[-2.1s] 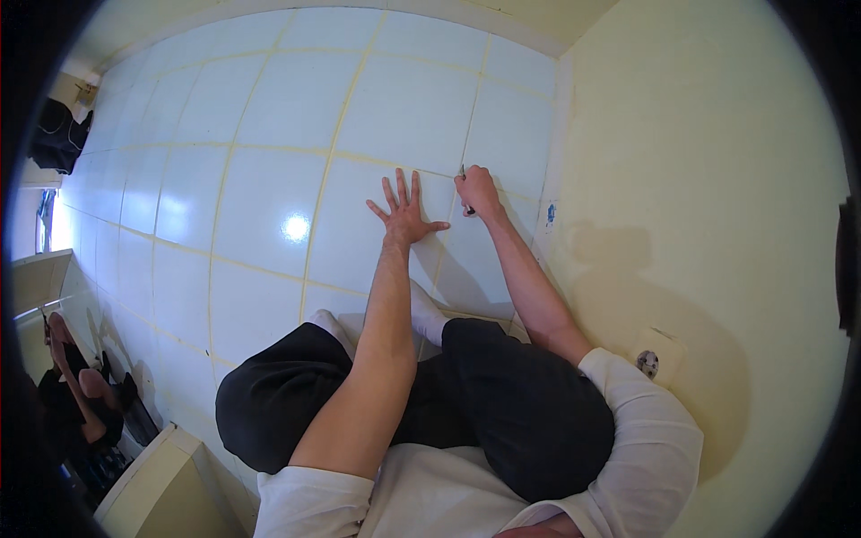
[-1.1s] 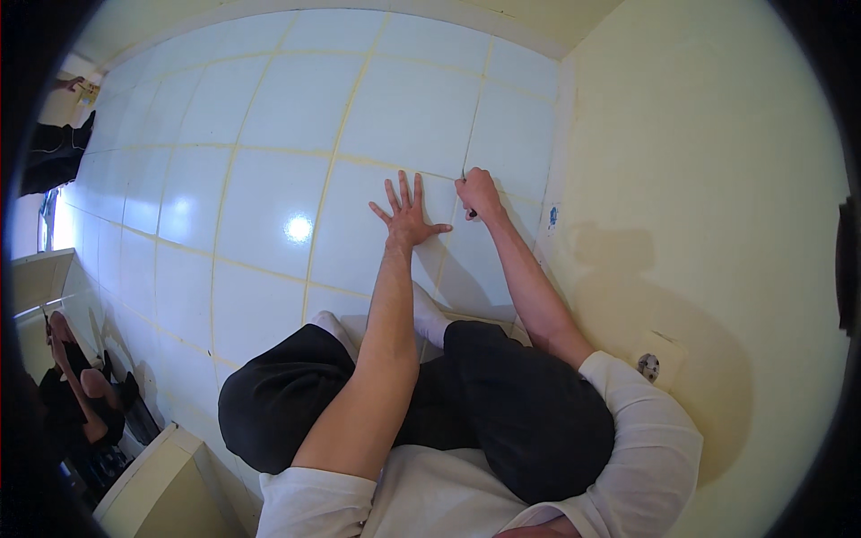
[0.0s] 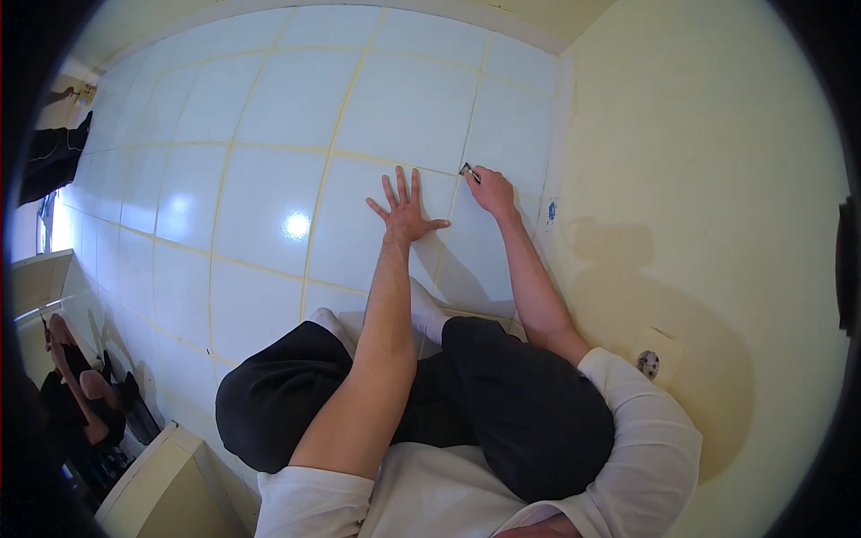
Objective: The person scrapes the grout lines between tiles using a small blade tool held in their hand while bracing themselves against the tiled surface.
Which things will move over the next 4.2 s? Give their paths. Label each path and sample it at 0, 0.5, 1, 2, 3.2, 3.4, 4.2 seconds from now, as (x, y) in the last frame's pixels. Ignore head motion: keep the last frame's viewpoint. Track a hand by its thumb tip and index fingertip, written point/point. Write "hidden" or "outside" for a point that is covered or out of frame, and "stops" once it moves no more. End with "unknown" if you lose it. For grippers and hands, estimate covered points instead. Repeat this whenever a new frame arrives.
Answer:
small metal blade scraper: (474, 175) (466, 181) (469, 178) (472, 187) (463, 189) (463, 184) (455, 193)
right hand: (466, 176)/(474, 180) (459, 180)/(468, 192) (463, 179)/(472, 187) (462, 182)/(471, 195) (459, 177)/(462, 188) (456, 175)/(461, 185) (451, 181)/(456, 191)

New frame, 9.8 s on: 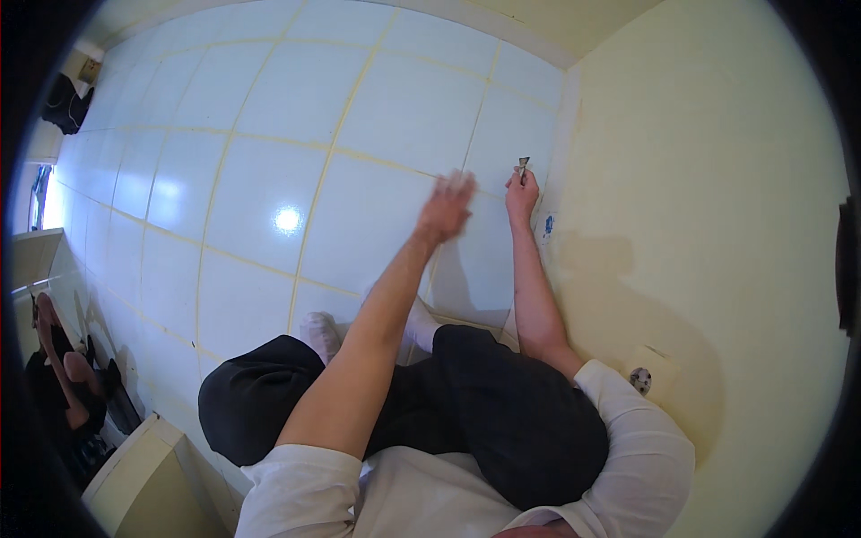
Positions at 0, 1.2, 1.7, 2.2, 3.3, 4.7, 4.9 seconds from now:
small metal blade scraper: (522, 171) (526, 159) (520, 164) (520, 164) (511, 185) (494, 183) (496, 187)
left hand: (467, 213)/(471, 183) (495, 236)/(496, 203) (492, 225)/(493, 200) (496, 233)/(504, 208) (464, 210)/(449, 163) unknown
right hand: (513, 171)/(512, 168) (520, 158)/(523, 163) (515, 163)/(518, 166) (514, 164)/(517, 167) (515, 192)/(514, 194) (487, 190)/(499, 191) (487, 191)/(501, 192)

